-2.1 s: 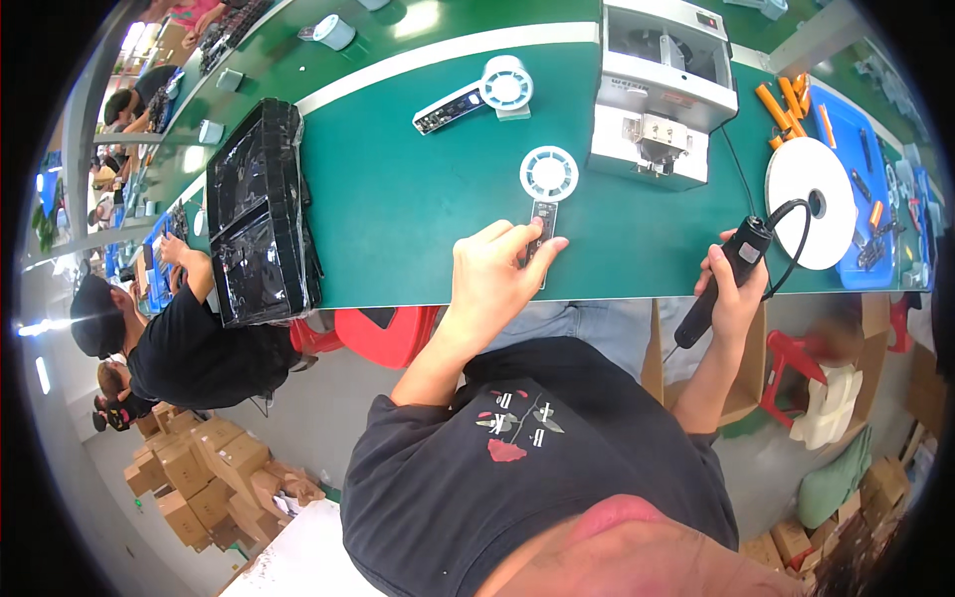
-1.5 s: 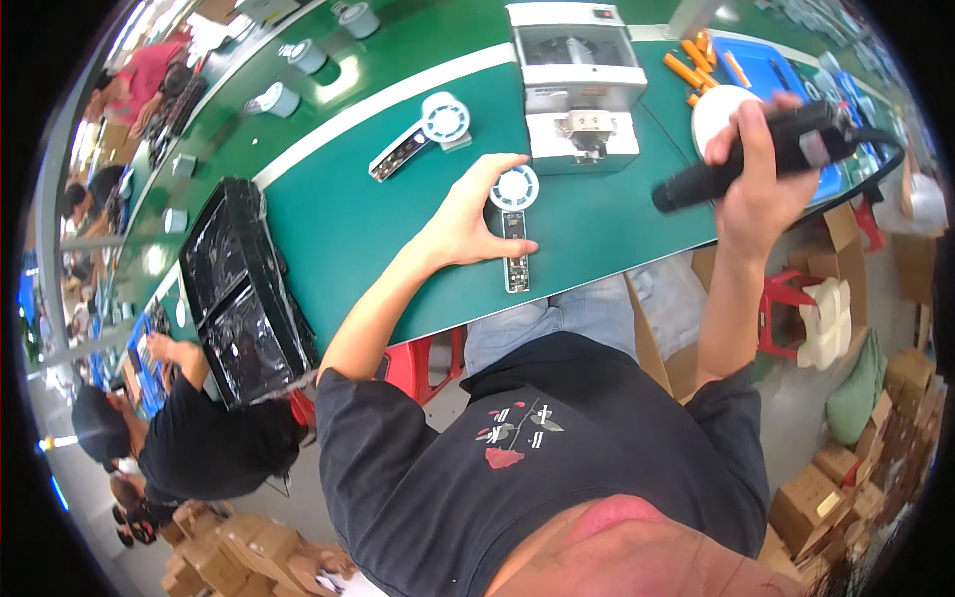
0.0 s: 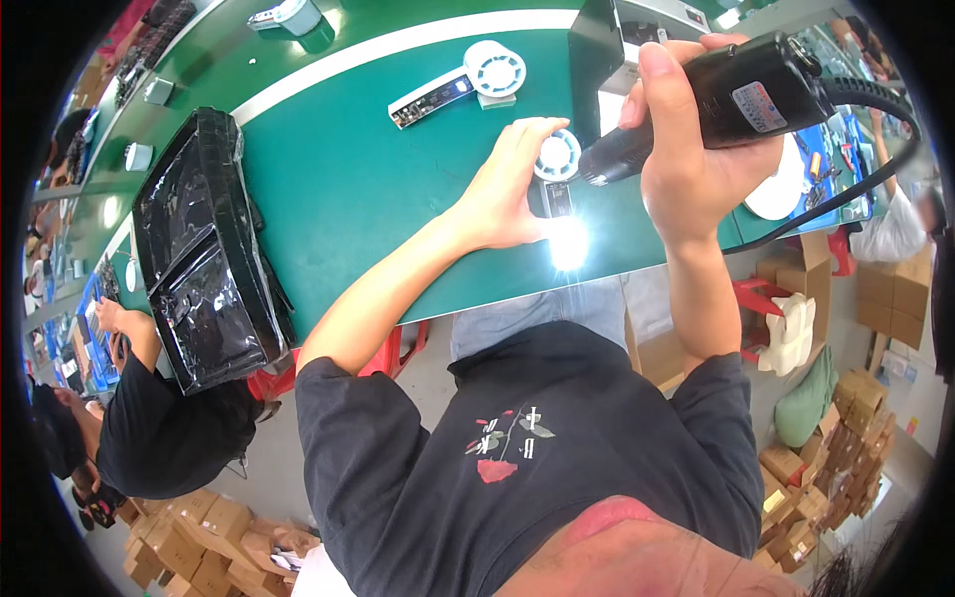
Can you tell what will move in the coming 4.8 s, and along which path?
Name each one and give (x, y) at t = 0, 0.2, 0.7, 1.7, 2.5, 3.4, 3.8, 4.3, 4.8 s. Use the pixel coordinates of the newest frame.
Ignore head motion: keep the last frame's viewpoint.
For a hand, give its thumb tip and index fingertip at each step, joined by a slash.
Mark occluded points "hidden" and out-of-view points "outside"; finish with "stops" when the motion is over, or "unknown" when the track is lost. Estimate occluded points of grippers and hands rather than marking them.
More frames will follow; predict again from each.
black electric screwdriver: (709, 107) (707, 108) (702, 127) (684, 146) (804, 101) (733, 249) (712, 255) (718, 243) (799, 97)
light blue handheld fan with exposed circuit board: (558, 191) (559, 191) (559, 189) (561, 188) (544, 167) stops
left hand: (568, 229)/(565, 120) (568, 228)/(565, 120) (568, 220)/(570, 122) (568, 220)/(571, 121) (568, 198)/(538, 98) (565, 191)/(546, 105) (568, 192)/(551, 105) (565, 194)/(550, 108) (560, 201)/(553, 113)
right hand: (649, 55)/(699, 39) (647, 56)/(696, 40) (646, 79)/(698, 45) (627, 137)/(674, 42) (792, 42)/(827, 47) (697, 203)/(776, 164) (650, 218)/(745, 178) (669, 214)/(755, 164) (789, 38)/(820, 44)

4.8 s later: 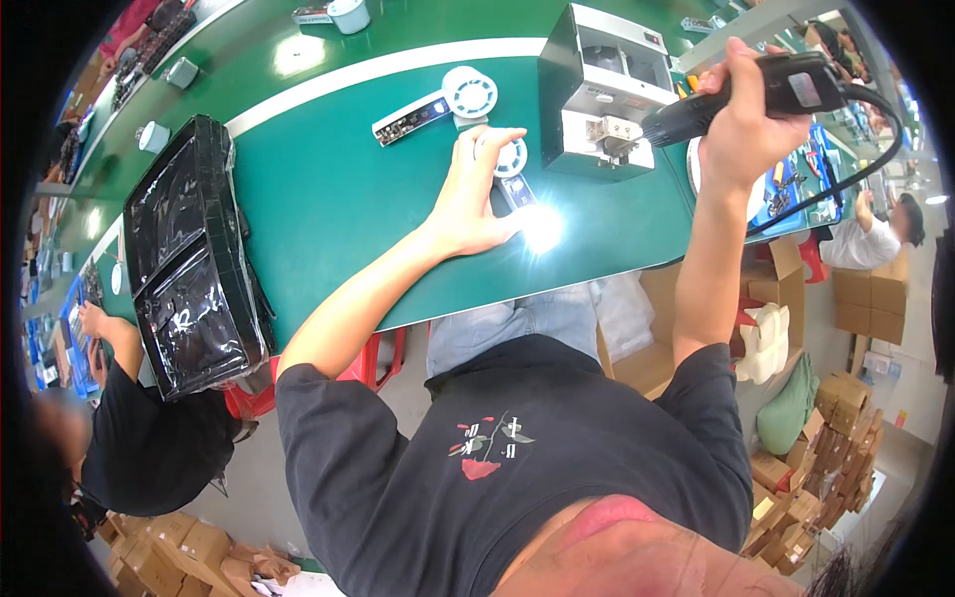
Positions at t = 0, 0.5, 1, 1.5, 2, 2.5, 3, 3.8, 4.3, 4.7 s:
black electric screwdriver: (743, 99) (716, 222) (682, 216) (672, 233) (734, 91) (706, 108) (708, 79) (622, 72) (578, 57) (570, 56)
right hand: (731, 46)/(762, 48) (712, 171)/(760, 151) (660, 168)/(713, 141) (624, 198)/(701, 168) (716, 38)/(749, 37) (706, 48)/(727, 41) (726, 29)/(731, 13) (605, 28)/outside (509, 54)/(529, 16) (497, 60)/(518, 18)

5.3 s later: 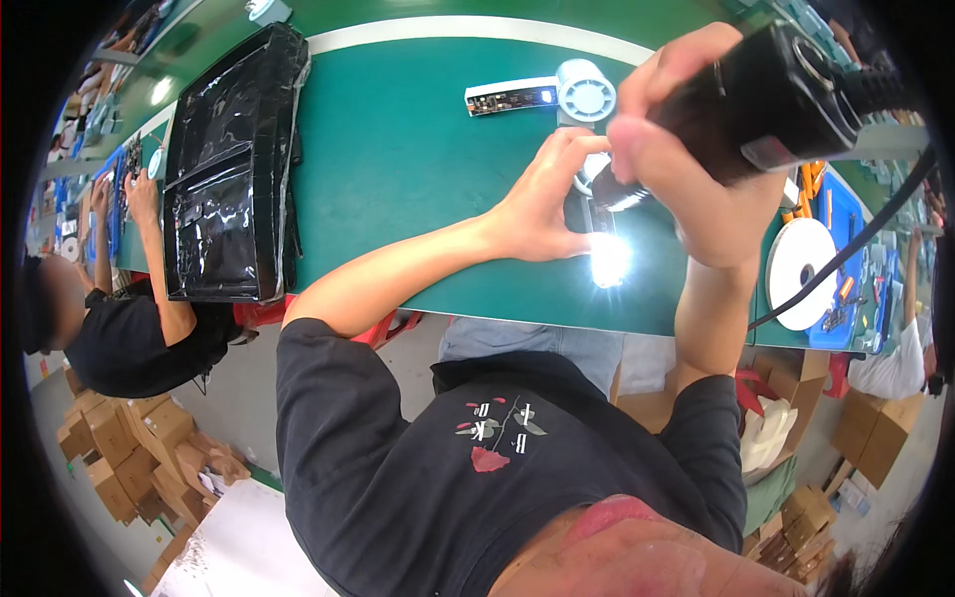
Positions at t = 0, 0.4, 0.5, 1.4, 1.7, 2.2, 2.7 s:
black electric screwdriver: (724, 119) (742, 192) (724, 162) (717, 153) (756, 174) (747, 160) (816, 221)
right hand: (622, 136)/(666, 88) (626, 250)/(672, 193) (640, 246)/(684, 187) (661, 279)/(664, 181) (715, 321)/(682, 235) (730, 300)/(691, 198) (841, 365)/(846, 254)

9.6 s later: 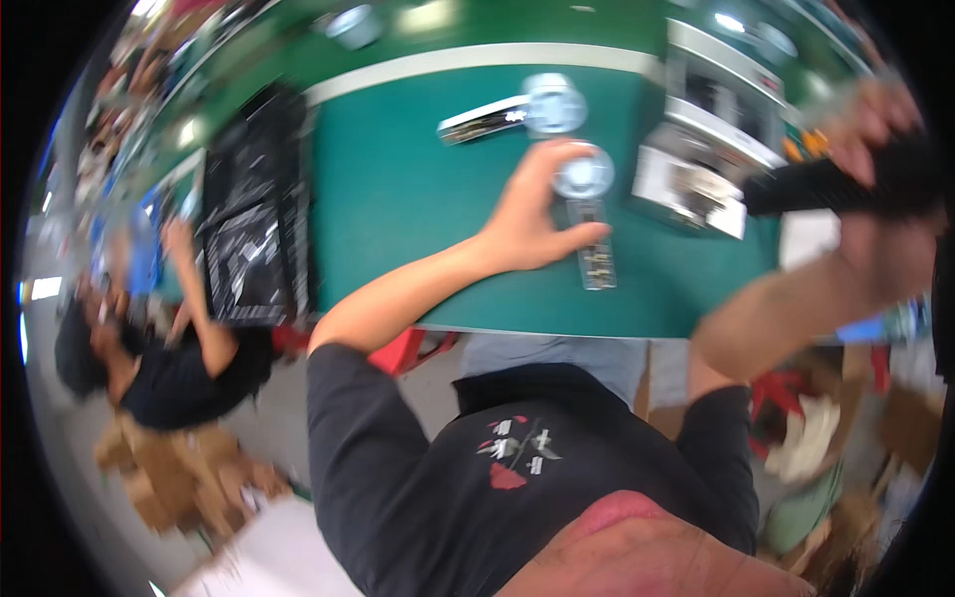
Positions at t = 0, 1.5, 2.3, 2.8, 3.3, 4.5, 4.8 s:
black electric screwdriver: hidden (708, 103) (664, 91) (682, 102) (709, 113) (770, 325) (708, 347)

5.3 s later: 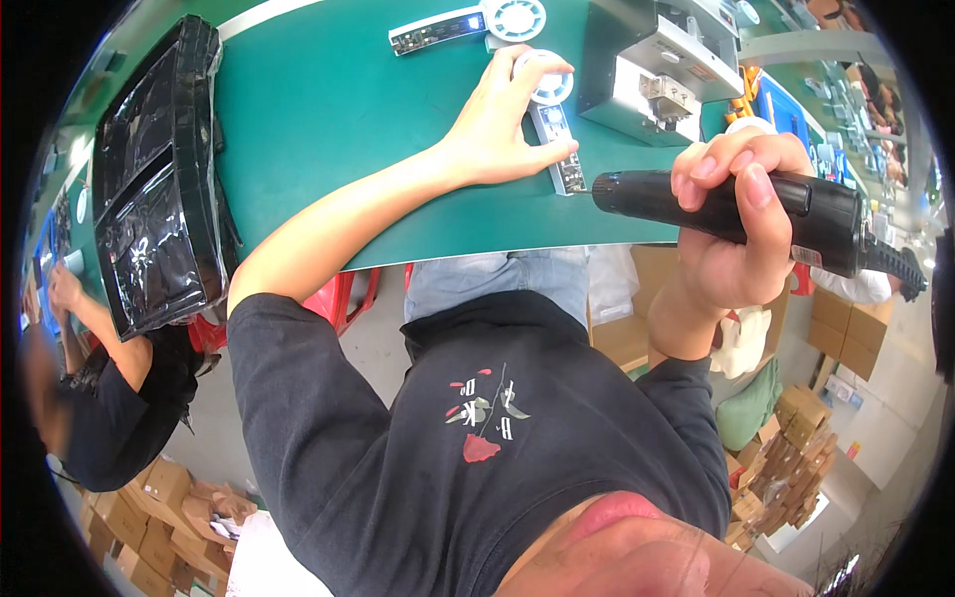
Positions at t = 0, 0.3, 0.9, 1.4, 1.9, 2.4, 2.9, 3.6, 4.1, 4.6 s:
black electric screwdriver: (734, 209) (722, 223) (823, 136) (789, 190) (745, 192) (756, 204) (742, 206) (741, 214) (736, 225) (738, 225)
right hand: (737, 173)/(749, 152) (699, 203)/(720, 184) (873, 109)/(853, 96) (823, 158)/(806, 146) (764, 163)/(761, 147) (777, 173)/(779, 155) (741, 191)/(743, 165) (719, 244)/(745, 212) (736, 289)/(754, 258) (737, 291)/(749, 266)

